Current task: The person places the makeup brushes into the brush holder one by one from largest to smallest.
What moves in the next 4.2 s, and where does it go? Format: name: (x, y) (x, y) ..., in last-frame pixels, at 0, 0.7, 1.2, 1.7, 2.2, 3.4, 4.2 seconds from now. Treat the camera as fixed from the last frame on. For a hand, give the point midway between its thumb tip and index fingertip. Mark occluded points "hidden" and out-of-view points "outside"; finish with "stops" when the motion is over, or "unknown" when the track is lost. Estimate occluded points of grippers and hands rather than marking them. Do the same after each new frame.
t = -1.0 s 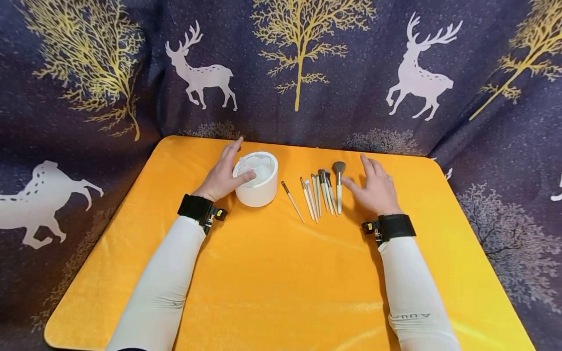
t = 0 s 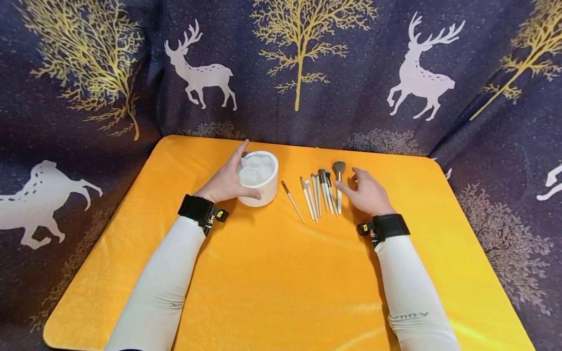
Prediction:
large fluffy powder brush: (339, 185) (339, 185) (339, 186) (340, 185) (342, 182) (334, 172) (324, 163)
right hand: (345, 175) (341, 180) (338, 188) (340, 192) (341, 186) (334, 175) (323, 169)

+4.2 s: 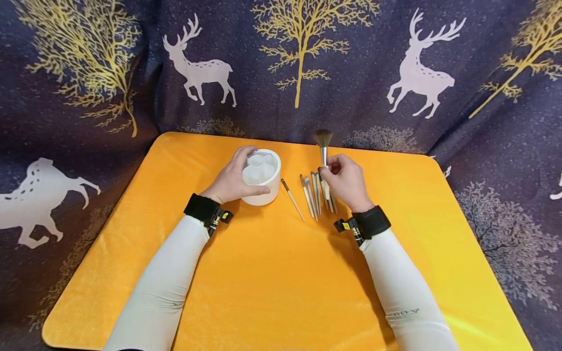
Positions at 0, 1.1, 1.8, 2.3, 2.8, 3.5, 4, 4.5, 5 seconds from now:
large fluffy powder brush: (325, 161) (306, 149) (300, 146) (295, 138) (289, 135) (289, 133) (282, 138) (280, 142) (273, 155)
right hand: (324, 166) (304, 155) (300, 153) (293, 146) (289, 144) (286, 141) (281, 144) stops

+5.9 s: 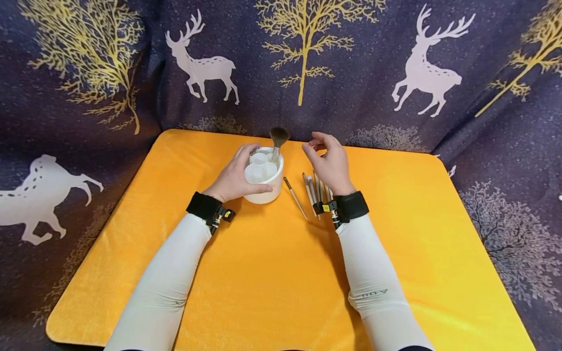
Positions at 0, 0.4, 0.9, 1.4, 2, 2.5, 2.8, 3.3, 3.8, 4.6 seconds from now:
right hand: (307, 139) (319, 139) (326, 141) (331, 151) (332, 165) (332, 173) (332, 177) stops

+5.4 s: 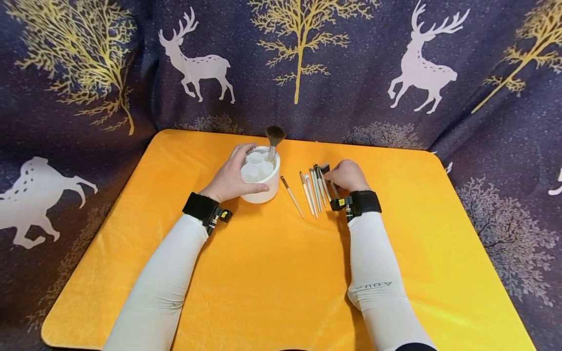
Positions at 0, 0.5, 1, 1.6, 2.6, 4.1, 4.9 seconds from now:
medium round-headed makeup brush: (332, 182) (334, 179) (333, 171) (332, 163) (324, 151) (303, 148) (298, 146)
right hand: (329, 179) (333, 175) (331, 164) (331, 153) (324, 143) (304, 142) (300, 141)

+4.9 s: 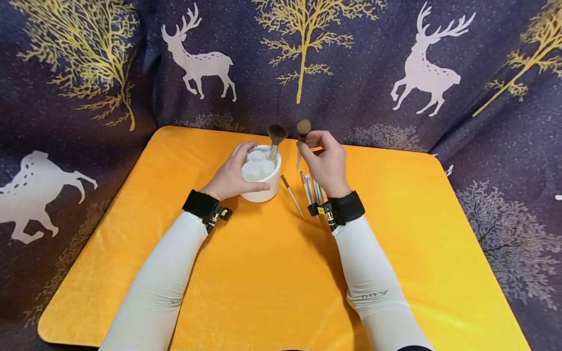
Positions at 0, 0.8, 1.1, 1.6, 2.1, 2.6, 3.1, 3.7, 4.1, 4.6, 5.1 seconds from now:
medium round-headed makeup brush: (300, 145) (297, 141) (297, 140) (295, 140) (291, 141) (287, 143) (282, 146) (273, 160) stops
right hand: (303, 140) (301, 136) (301, 136) (299, 135) (296, 137) (291, 139) (285, 142) (284, 141) (291, 138) (299, 134) (308, 131)

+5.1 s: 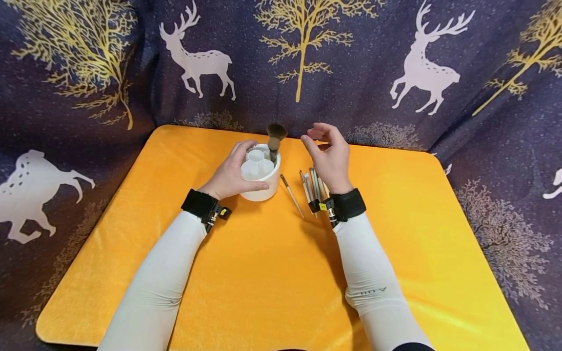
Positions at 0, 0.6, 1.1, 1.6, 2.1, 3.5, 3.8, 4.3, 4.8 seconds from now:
right hand: (307, 130) (315, 128) (320, 128) (320, 131) (318, 143) (320, 173) (320, 176) (321, 179) (325, 179)

